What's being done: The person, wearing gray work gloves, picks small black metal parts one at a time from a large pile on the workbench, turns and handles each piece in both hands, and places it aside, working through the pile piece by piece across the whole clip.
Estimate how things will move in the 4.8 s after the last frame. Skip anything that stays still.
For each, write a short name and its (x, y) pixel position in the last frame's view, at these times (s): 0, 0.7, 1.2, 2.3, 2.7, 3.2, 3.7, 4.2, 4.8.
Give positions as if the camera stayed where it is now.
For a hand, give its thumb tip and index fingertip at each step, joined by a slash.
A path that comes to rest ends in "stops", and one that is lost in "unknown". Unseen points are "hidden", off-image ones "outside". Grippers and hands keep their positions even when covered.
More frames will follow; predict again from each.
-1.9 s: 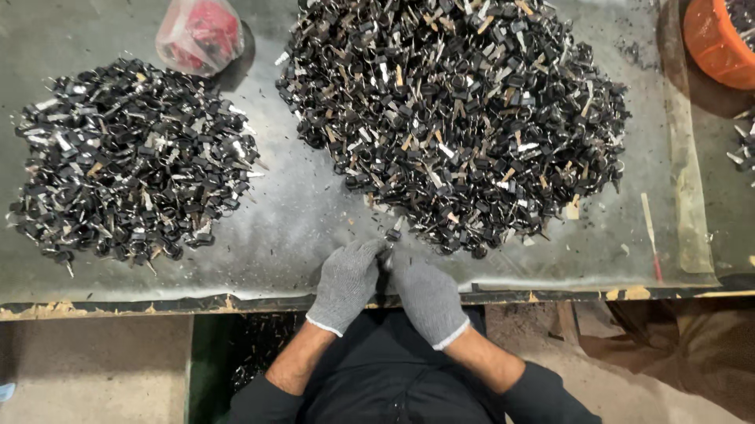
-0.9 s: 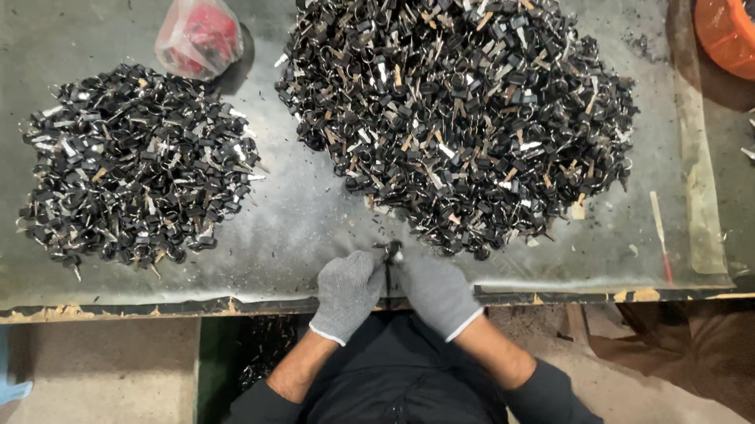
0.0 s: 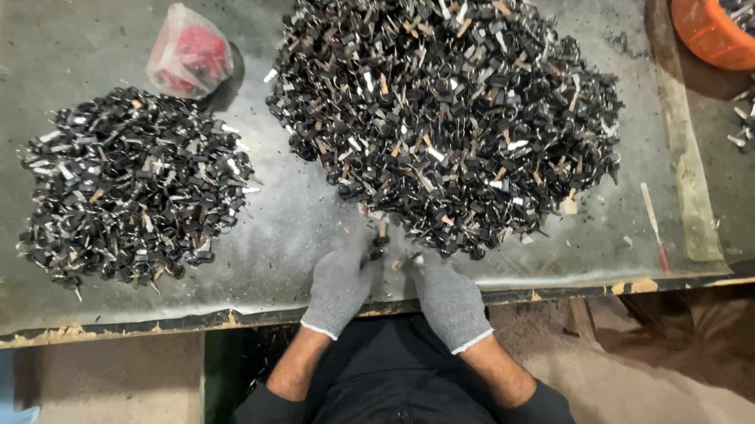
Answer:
small trimming knife with taped handle: (416, 260) (394, 256) (387, 264) (385, 258) (391, 267) (387, 270) (397, 263) (401, 257) (388, 262)
black-headed keys on a ring: (380, 241) (383, 241) (381, 238) (381, 243) (386, 248) (387, 256) (255, 230) (230, 233) (230, 233)
left hand: (374, 266)/(369, 240) (375, 270)/(375, 255) (370, 273)/(378, 246) (373, 269)/(370, 269) (374, 274)/(368, 271) (374, 277)/(373, 278) (347, 247)/(347, 238) (388, 257)/(392, 238) (369, 268)/(370, 253)
right hand: (414, 273)/(416, 267) (398, 262)/(392, 239) (404, 271)/(405, 231) (387, 268)/(395, 236) (394, 274)/(401, 268) (393, 284)/(400, 271) (398, 274)/(407, 225) (412, 275)/(412, 264) (391, 271)/(399, 255)

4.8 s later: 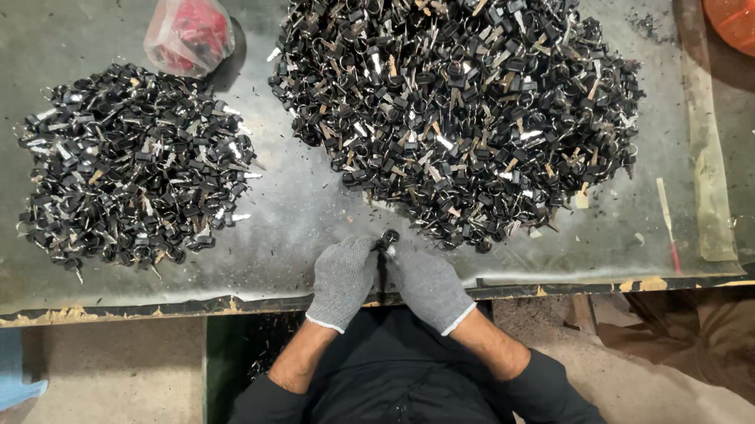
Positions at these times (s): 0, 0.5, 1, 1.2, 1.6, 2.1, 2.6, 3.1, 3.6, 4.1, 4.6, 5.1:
small trimming knife with taped handle: (392, 252) (401, 252) (394, 246) (398, 247) (388, 256) (397, 252) (388, 253) (400, 260) (408, 248) (385, 244) stops
black-headed keys on a ring: (388, 239) (388, 235) (391, 237) (390, 236) (387, 237) (391, 240) (387, 242) (381, 240) (382, 232) stops
left hand: (372, 257)/(373, 242) (371, 256)/(375, 240) (377, 255)/(380, 244) (376, 256)/(378, 240) (372, 258)/(376, 234) (376, 255)/(373, 248) (376, 262)/(374, 262) (382, 265)/(367, 266) (377, 251)/(374, 235) (373, 251)/(375, 239) (376, 248)/(375, 236) (375, 254)/(375, 247)
right hand: (394, 261)/(402, 245) (406, 264)/(410, 224) (409, 255)/(411, 248) (404, 255)/(411, 230) (400, 260)/(399, 248) (397, 265)/(400, 255) (397, 267)/(408, 263) (403, 271)/(409, 263) (408, 262)/(415, 252) (396, 245)/(402, 211) (396, 244)/(406, 225) (399, 251)/(409, 216)

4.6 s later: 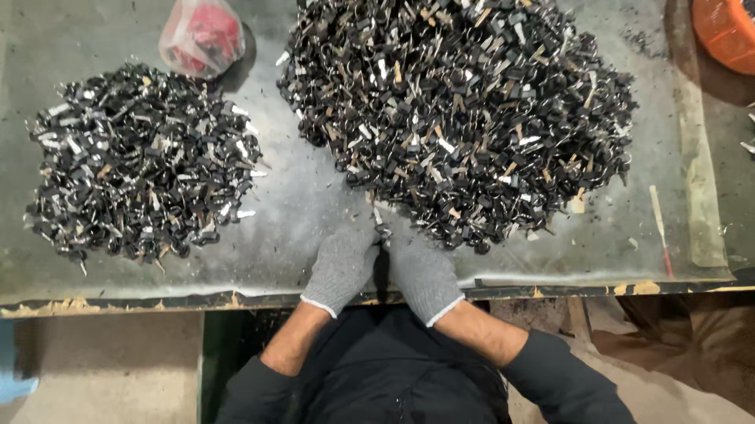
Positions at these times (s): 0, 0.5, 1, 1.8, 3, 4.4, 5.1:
small trimming knife with taped handle: (388, 243) (388, 247) (398, 250) (398, 242) (394, 251) (413, 240) (414, 241)
black-headed keys on a ring: (382, 230) (383, 232) (385, 234) (388, 233) (386, 236) (392, 247) (395, 252)
left hand: (375, 249)/(374, 238) (374, 256)/(375, 248) (375, 257)/(376, 244) (372, 258)/(374, 234) (377, 260)/(372, 260) (380, 268)/(376, 267) (382, 273)/(379, 269)
right hand: (395, 246)/(406, 227) (399, 253)/(408, 219) (388, 261)/(388, 214) (399, 256)/(402, 219) (398, 259)/(412, 215) (394, 257)/(402, 228) (398, 259)/(406, 231)

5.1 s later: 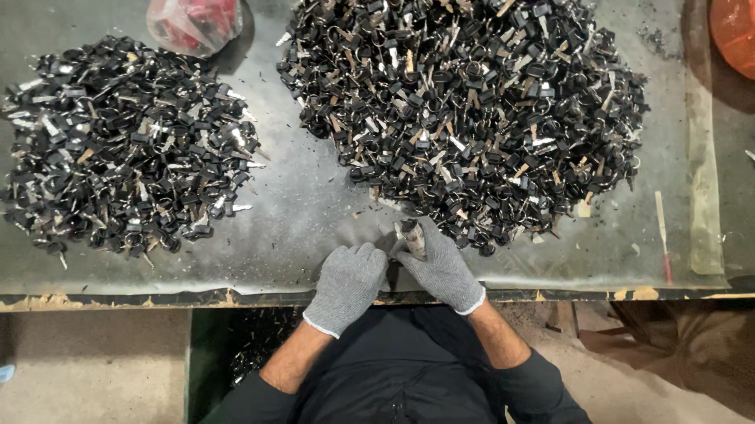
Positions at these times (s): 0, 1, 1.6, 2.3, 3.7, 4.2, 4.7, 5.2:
small trimming knife with taped handle: (414, 238) (431, 242) (401, 257) (403, 252) (413, 244) (393, 252) (393, 247) (400, 249)
left hand: (380, 269)/(377, 265) (380, 271)/(377, 265) (379, 273)/(378, 265) (387, 188)/(390, 170) (377, 254)/(362, 238) (376, 254)/(375, 244) (377, 250)/(378, 241) (376, 251)/(376, 231)
right hand: (397, 256)/(406, 227) (407, 261)/(417, 241) (398, 273)/(409, 251) (398, 272)/(403, 238) (408, 261)/(419, 246) (392, 265)/(404, 234) (413, 251)/(413, 218) (396, 260)/(397, 218)

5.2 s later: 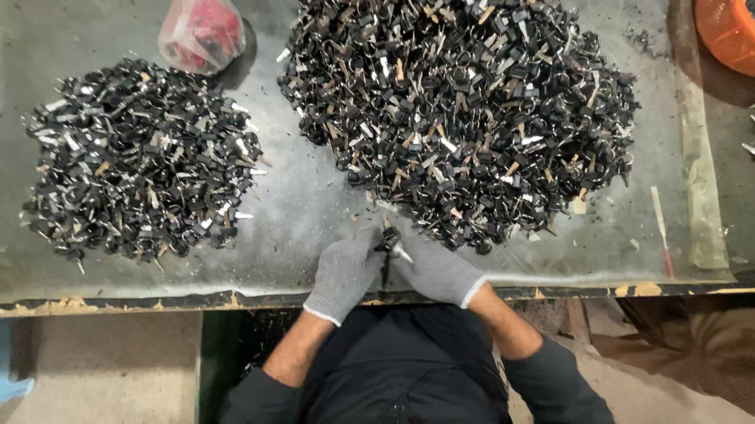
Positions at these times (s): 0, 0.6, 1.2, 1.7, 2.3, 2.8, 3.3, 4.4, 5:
small trimming knife with taped handle: (401, 252) (395, 250) (399, 236) (388, 258) (390, 273) (401, 252) (391, 245) (396, 258) (392, 266)
left hand: (377, 254)/(376, 235) (379, 258)/(381, 246) (376, 259)/(372, 236) (375, 263)/(373, 264) (371, 249)/(360, 238) (380, 253)/(378, 244) (374, 255)/(379, 247) (379, 258)/(371, 257) (378, 265)/(373, 265)
right hand: (397, 263)/(398, 222) (398, 257)/(401, 221) (393, 250)/(402, 225) (400, 264)/(405, 254) (396, 287)/(399, 264) (396, 266)/(406, 245) (409, 256)/(410, 222) (409, 269)/(406, 256) (405, 273)/(402, 257)

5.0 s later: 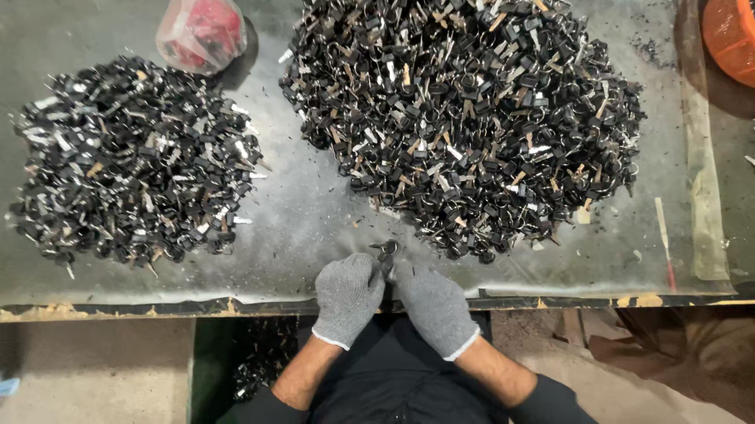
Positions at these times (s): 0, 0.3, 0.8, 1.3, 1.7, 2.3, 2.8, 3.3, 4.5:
small trimming knife with taped handle: (392, 272) (395, 261) (400, 260) (403, 281) (414, 273) (422, 278) (418, 282) (403, 270) (392, 258)
black-headed keys on a ring: hidden hidden hidden (386, 275) (389, 277) (393, 277) (387, 290) (391, 248) (393, 245)
left hand: (379, 271)/(373, 271) (379, 270)/(375, 270) (351, 213)/(340, 189) (371, 287)/(383, 262) (375, 276)/(376, 255) (388, 281)/(383, 265) (389, 299)/(396, 276) (385, 260)/(378, 242) (377, 267)/(378, 258)
right hand: (405, 279)/(403, 263) (385, 275)/(396, 273) (397, 279)/(414, 234) (388, 287)/(393, 258) (394, 292)/(397, 268) (395, 290)/(400, 278) (408, 303)/(403, 281) (401, 281)/(412, 256) (402, 263)/(418, 252)

